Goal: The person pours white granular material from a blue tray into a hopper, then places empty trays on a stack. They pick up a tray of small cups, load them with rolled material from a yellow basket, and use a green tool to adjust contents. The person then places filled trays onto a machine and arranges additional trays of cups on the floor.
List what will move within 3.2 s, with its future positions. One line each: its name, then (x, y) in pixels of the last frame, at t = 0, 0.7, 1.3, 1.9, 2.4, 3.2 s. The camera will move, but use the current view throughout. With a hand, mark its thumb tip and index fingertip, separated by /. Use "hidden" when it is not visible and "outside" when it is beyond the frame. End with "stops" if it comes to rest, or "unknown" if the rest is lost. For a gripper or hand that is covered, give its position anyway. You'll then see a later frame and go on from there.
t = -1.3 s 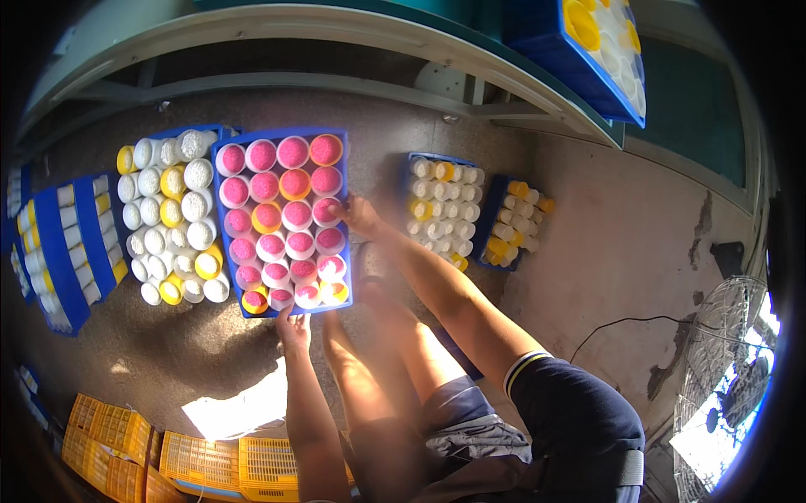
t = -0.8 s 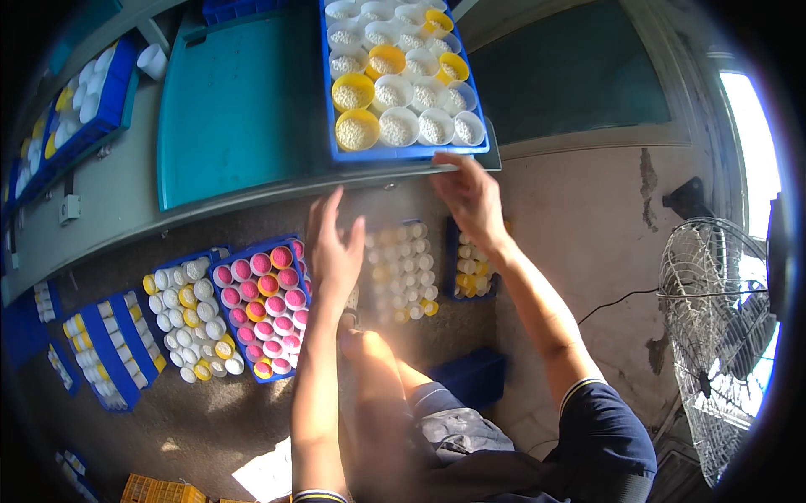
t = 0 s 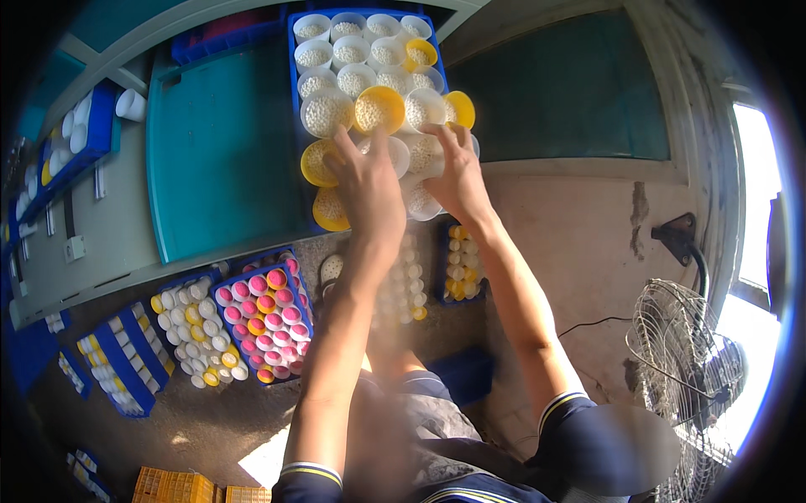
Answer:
bunch of white and yellow cups of white granules: (385, 153) (412, 339) (395, 311) (395, 309) (395, 309) hidden
bunch of mostly white cups of white granules: (366, 53) (366, 53) (366, 53) (366, 53) (363, 61) (468, 309)
left hand: (373, 171)/(377, 130) (413, 352)/(405, 333) (386, 331)/(388, 308) (427, 292)/(419, 269) (356, 66)/(353, 35) (461, 342)/(464, 306)
right hand: (428, 180)/(424, 128) (433, 343)/(426, 328) (419, 319)/(413, 301) (439, 301)/(441, 274) (392, 75)/(385, 35) (502, 326)/(511, 298)

